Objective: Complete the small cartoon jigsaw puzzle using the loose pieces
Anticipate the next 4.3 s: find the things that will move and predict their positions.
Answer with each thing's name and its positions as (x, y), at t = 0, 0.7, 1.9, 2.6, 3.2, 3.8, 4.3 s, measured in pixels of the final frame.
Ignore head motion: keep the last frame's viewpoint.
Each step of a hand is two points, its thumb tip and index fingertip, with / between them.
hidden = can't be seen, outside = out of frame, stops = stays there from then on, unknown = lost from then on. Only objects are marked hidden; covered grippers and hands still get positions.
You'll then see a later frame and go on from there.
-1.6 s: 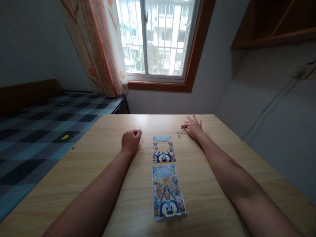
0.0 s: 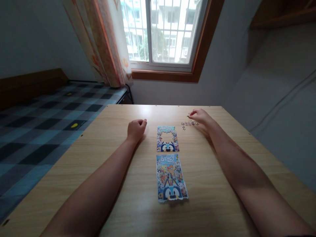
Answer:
left hand: (146, 120)/(144, 129) (169, 146)/(169, 128) (168, 148)/(170, 130) (168, 143)/(171, 132) (167, 143)/(173, 139) (152, 120)/(154, 118) (147, 120)/(149, 118)

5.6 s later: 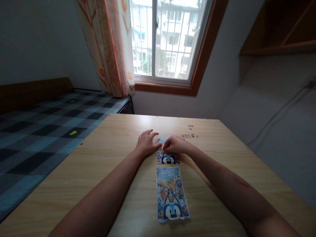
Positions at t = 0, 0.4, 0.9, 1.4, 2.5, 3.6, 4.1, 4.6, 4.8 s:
left hand: (160, 144)/(158, 134) (161, 144)/(158, 134) (160, 144)/(158, 134) (161, 144)/(158, 134) (167, 149)/(162, 135) (166, 150)/(162, 136) (162, 143)/(160, 135) (159, 138)/(158, 134) (159, 138)/(158, 134)
right hand: (165, 152)/(163, 152) (164, 151)/(163, 152) (162, 152)/(165, 152) (163, 151)/(165, 152) (207, 123)/(205, 121) (204, 129)/(201, 127) (203, 128)/(199, 124) (197, 125)/(194, 124) (198, 124)/(195, 125)

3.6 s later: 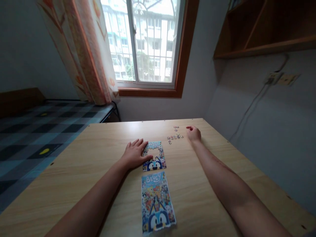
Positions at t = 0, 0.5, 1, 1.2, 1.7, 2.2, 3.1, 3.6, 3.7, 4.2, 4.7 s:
small jigsaw piece: (178, 127) (178, 127) (178, 127) (178, 127) (180, 129) (182, 130) (163, 142) (154, 154) (154, 154) (153, 158) (153, 158)
left hand: (152, 157)/(148, 142) (149, 150)/(146, 141) (145, 146)/(144, 141) (145, 145)/(144, 141) (145, 145)/(144, 141) (145, 145)/(144, 141) (150, 155)/(149, 141) (151, 156)/(150, 142) stops
right hand: (189, 130)/(187, 128) (188, 129)/(184, 125) (183, 126)/(180, 126) (183, 126)/(181, 126) (183, 125)/(180, 129) (182, 131)/(182, 130) (162, 143)/(160, 139) (157, 155)/(154, 154) (157, 157)/(155, 155) (155, 158)/(153, 156) (155, 159)/(152, 158)

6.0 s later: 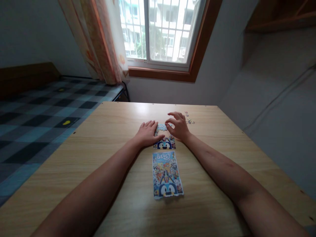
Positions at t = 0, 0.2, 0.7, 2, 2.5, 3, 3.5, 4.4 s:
small jigsaw piece: hidden hidden hidden (193, 122) (193, 122) (193, 122) (194, 121) (200, 123)
left hand: (164, 136)/(159, 123) (164, 137)/(159, 123) (163, 134)/(159, 124) (157, 125)/(156, 119) (142, 115)/(146, 117) (141, 116)/(144, 118) (143, 116)/(145, 118) (145, 118)/(146, 119)
right hand: (166, 124)/(166, 124) (168, 123)/(167, 124) (173, 130)/(169, 129) (201, 119)/(199, 113) (199, 120)/(198, 113) (195, 120)/(193, 115) (194, 117)/(193, 120) (200, 122)/(201, 123)

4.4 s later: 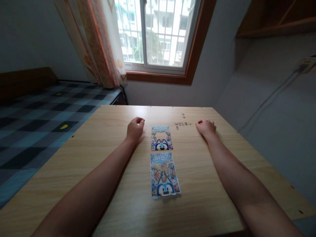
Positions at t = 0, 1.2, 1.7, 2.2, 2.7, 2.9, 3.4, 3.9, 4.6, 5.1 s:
small jigsaw piece: (197, 124) (163, 130) (165, 129) hidden hidden hidden hidden hidden hidden hidden
left hand: (143, 120)/(144, 121) (161, 133)/(163, 130) (154, 130)/(154, 129) (155, 132)/(155, 131) (152, 129)/(155, 129) (153, 131)/(155, 132) (153, 131)/(155, 132) (154, 131)/(155, 132) (155, 133)/(155, 134) (154, 130)/(156, 131)
right hand: (197, 123)/(198, 124) (162, 132)/(164, 131) (167, 130)/(163, 129) (161, 135)/(157, 133) (161, 136)/(157, 133) (160, 136)/(156, 133) (163, 132)/(159, 128) (170, 125)/(166, 124) (168, 127)/(164, 129) (190, 114)/(187, 108)

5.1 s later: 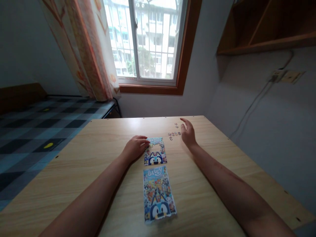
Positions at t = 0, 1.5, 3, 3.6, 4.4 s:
small jigsaw piece: (176, 134) (177, 139) (157, 144) (155, 145) (154, 146)
left hand: (148, 143)/(150, 144) (146, 142)/(148, 137) (148, 146)/(151, 147) stops
right hand: (183, 124)/(180, 119) (179, 141)/(177, 142) (159, 143)/(157, 144) (158, 145)/(155, 144) (157, 146)/(155, 147)

